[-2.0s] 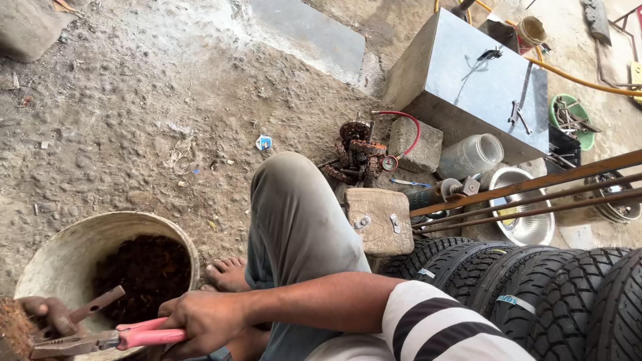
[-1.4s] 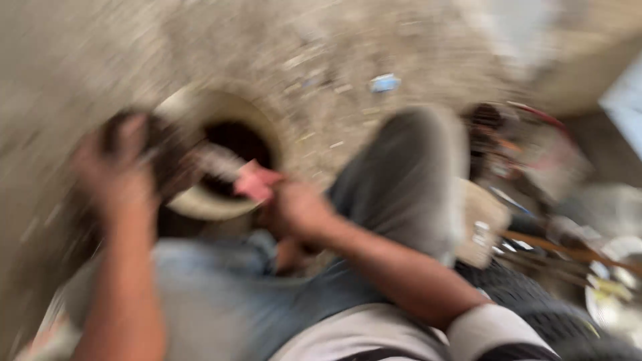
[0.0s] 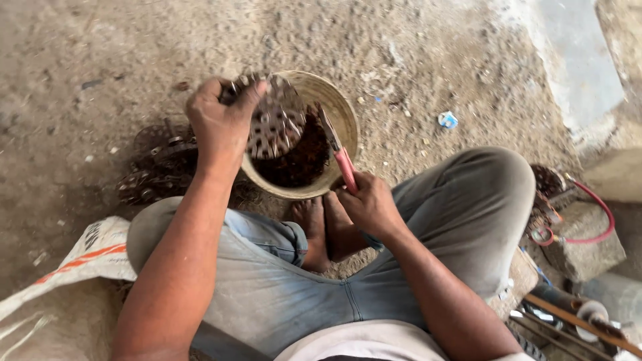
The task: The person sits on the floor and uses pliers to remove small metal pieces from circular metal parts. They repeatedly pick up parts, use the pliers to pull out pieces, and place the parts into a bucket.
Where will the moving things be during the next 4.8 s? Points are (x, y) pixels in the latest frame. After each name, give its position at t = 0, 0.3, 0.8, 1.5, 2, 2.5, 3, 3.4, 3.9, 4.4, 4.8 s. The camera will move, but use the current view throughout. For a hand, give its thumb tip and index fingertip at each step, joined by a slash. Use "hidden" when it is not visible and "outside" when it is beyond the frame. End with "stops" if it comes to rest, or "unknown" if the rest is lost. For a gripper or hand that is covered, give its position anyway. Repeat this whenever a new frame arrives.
rusty round slotted motor stator with shaft: (266, 115) (250, 109) (267, 113) (269, 108) (268, 112) (276, 120) (218, 97) (237, 100) (271, 110) (269, 110) (262, 113)
red-handled pliers: (339, 152) (328, 163) (310, 158) (317, 160) (312, 170) (327, 172) (327, 166) (309, 177) (312, 161) (317, 165) (309, 166)
left hand: (265, 84)/(247, 97) (245, 76)/(227, 93) (257, 86)/(242, 104) (262, 91)/(240, 105) (260, 95)/(242, 106) (273, 95)/(253, 108) (200, 66)/(190, 90) (224, 67)/(209, 89) (259, 83)/(245, 101) (261, 90)/(242, 103) (255, 84)/(243, 97)
right hand: (340, 190)/(343, 185) (334, 199)/(336, 190) (329, 189)/(308, 199) (344, 181)/(325, 206) (331, 189)/(325, 209) (322, 197)/(317, 203) (329, 198)/(323, 210) (313, 210)/(305, 206) (327, 196)/(301, 197) (342, 190)/(326, 210) (325, 195)/(321, 210)

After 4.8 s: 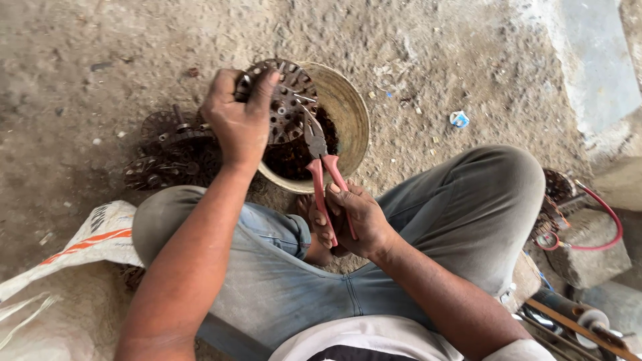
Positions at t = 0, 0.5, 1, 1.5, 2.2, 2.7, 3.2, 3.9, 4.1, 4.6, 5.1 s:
rusty round slotted motor stator with shaft: (278, 102) (236, 75) (248, 88) (272, 100) (295, 118) (280, 117) (282, 119) (283, 110) (290, 110) (257, 95) (248, 103)
red-handled pliers: (321, 158) (324, 183) (327, 165) (325, 160) (326, 158) (321, 165) (326, 163) (333, 164) (336, 161) (340, 157) (332, 161)
left hand: (273, 72)/(260, 85) (222, 45)/(206, 70) (231, 56)/(218, 81) (252, 69)/(244, 87) (283, 76)/(292, 91) (266, 73)/(299, 102) (269, 79)/(298, 105) (282, 76)/(270, 86) (288, 78)/(267, 87) (230, 56)/(237, 73) (211, 53)/(250, 83)
right hand: (336, 188)/(331, 204) (327, 206)/(327, 203) (328, 194)/(321, 205) (330, 195)/(317, 186) (321, 200)/(319, 190) (326, 203)/(325, 177) (334, 200)/(332, 169) (337, 197)/(343, 191) (333, 193)/(341, 197) (336, 187)/(342, 193) (331, 195)/(328, 182)

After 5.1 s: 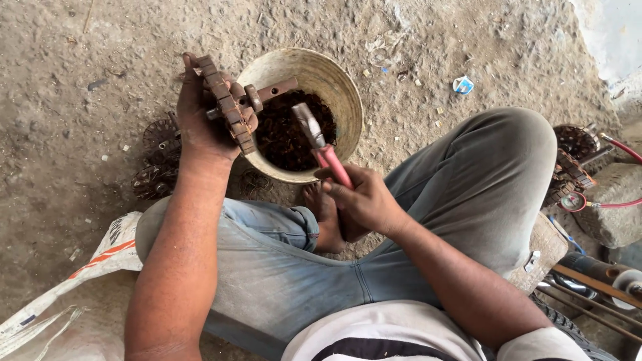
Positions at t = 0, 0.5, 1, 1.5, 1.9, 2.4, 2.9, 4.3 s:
rusty round slotted motor stator with shaft: (227, 104) (251, 119) (267, 113) (259, 114) (260, 110) (235, 113) (257, 123) (260, 102)
red-handled pliers: (323, 150) (311, 164) (331, 143) (313, 157) (326, 146) (317, 155) (314, 163) (326, 154)
left hand: (182, 59)/(223, 83) (216, 67)/(248, 86) (229, 62)/(233, 95) (221, 68)/(255, 79) (220, 65)/(240, 81) (212, 75)/(248, 98) (231, 78)/(257, 93) (247, 75)/(237, 93)
right hand: (326, 186)/(323, 173) (319, 201)/(316, 178) (329, 179)/(341, 182) (320, 195)/(314, 172) (327, 182)/(340, 188) (324, 197)/(319, 169) (324, 202)/(315, 171) (331, 180)/(339, 164)

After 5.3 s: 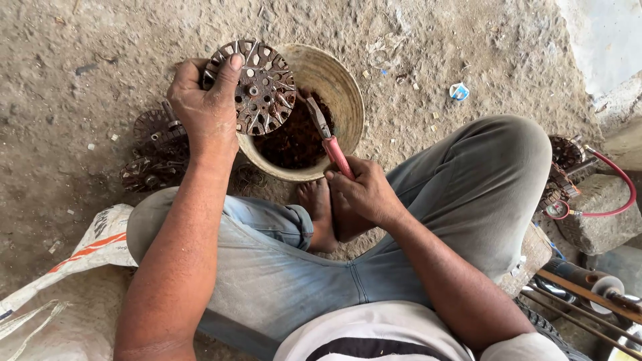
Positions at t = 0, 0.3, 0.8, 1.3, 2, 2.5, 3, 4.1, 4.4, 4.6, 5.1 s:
rusty round slotted motor stator with shaft: (252, 88) (252, 91) (261, 93) (252, 90) (249, 111) (256, 110) (272, 107) (258, 96) (248, 92) (277, 107) (221, 75)
red-handled pliers: (329, 141) (323, 143) (311, 144) (310, 151) (314, 160) (319, 160) (328, 156) (329, 145) (325, 149) (328, 141) (330, 141)
left hand: (238, 59)/(223, 76) (239, 64)/(224, 82) (239, 73)/(230, 90) (229, 65)/(225, 81) (212, 67)/(247, 73) (223, 74)/(253, 80) (243, 69)/(276, 72) (248, 71)/(236, 75) (237, 72)/(225, 78) (259, 82)/(247, 91) (202, 58)/(194, 67)
right hand: (329, 175)/(335, 173) (327, 181)/(315, 175) (339, 172)/(315, 184) (313, 187)/(311, 192) (321, 199)/(310, 170) (326, 201)/(314, 172) (334, 190)/(333, 173) (329, 178)/(337, 172) (326, 183)/(336, 178) (326, 177)/(339, 176) (335, 176)/(342, 163)

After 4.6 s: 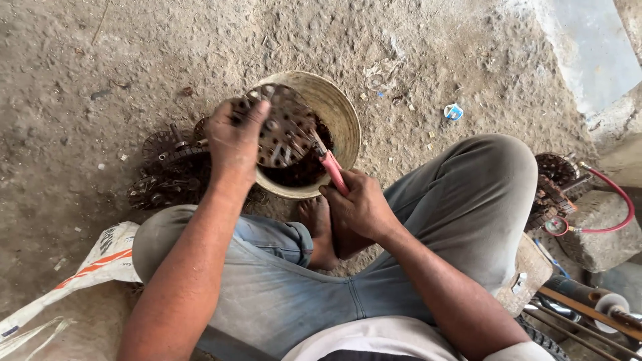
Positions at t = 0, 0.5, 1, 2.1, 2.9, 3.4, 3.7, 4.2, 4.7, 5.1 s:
rusty round slotted motor stator with shaft: (277, 125) (225, 96) (253, 110) (292, 129) (260, 124) (275, 133) (275, 130) (225, 100) (254, 114) (276, 128)
red-handled pliers: (326, 157) (328, 157) (334, 156) (347, 155) (327, 174) (318, 174) (318, 173) (327, 172) (320, 169) (322, 168)
left hand: (260, 102)/(249, 110) (208, 80)/(200, 89) (245, 87)/(231, 95) (272, 108)/(280, 107) (251, 100)/(287, 108) (260, 98)/(298, 111) (260, 97)/(291, 108) (208, 74)/(235, 88) (237, 81)/(267, 92) (264, 95)/(277, 110)
right hand: (324, 192)/(337, 191) (333, 190)/(340, 178) (336, 189)/(334, 171) (336, 193)/(330, 175) (326, 212)/(317, 183) (323, 210)/(320, 186) (324, 208)/(323, 187) (328, 204)/(341, 209) (324, 205)/(323, 189) (324, 204)/(332, 200)

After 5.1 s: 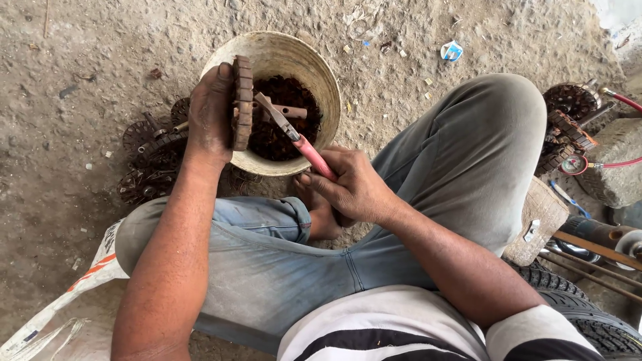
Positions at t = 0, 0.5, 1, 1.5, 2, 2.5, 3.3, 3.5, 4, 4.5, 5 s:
rusty round slotted motor stator with shaft: (243, 103) (248, 103) (196, 88) (234, 103) (247, 105) (243, 104) (246, 103) (231, 94) (218, 90) (227, 79) (252, 86)
red-handled pliers: (299, 141) (298, 136) (292, 150) (287, 151) (294, 149) (299, 152) (311, 133) (314, 123) (314, 131) (306, 131) (275, 159)
left hand: (219, 68)/(241, 83) (220, 63)/(235, 74) (172, 63)/(218, 61) (210, 71)/(246, 68) (221, 73)/(246, 82) (216, 72)/(243, 83) (250, 88)/(225, 86) (225, 70)/(210, 86) (191, 67)/(192, 91) (188, 64)/(197, 88) (220, 73)/(226, 90)
right hand: (304, 181)/(315, 175) (304, 175)/(317, 177) (302, 188)/(304, 170) (296, 190)/(296, 158) (303, 188)/(299, 161) (311, 187)/(313, 168) (321, 167)/(330, 148) (323, 160)/(333, 134) (319, 164)/(313, 163) (310, 174)/(305, 166) (298, 200)/(279, 190)

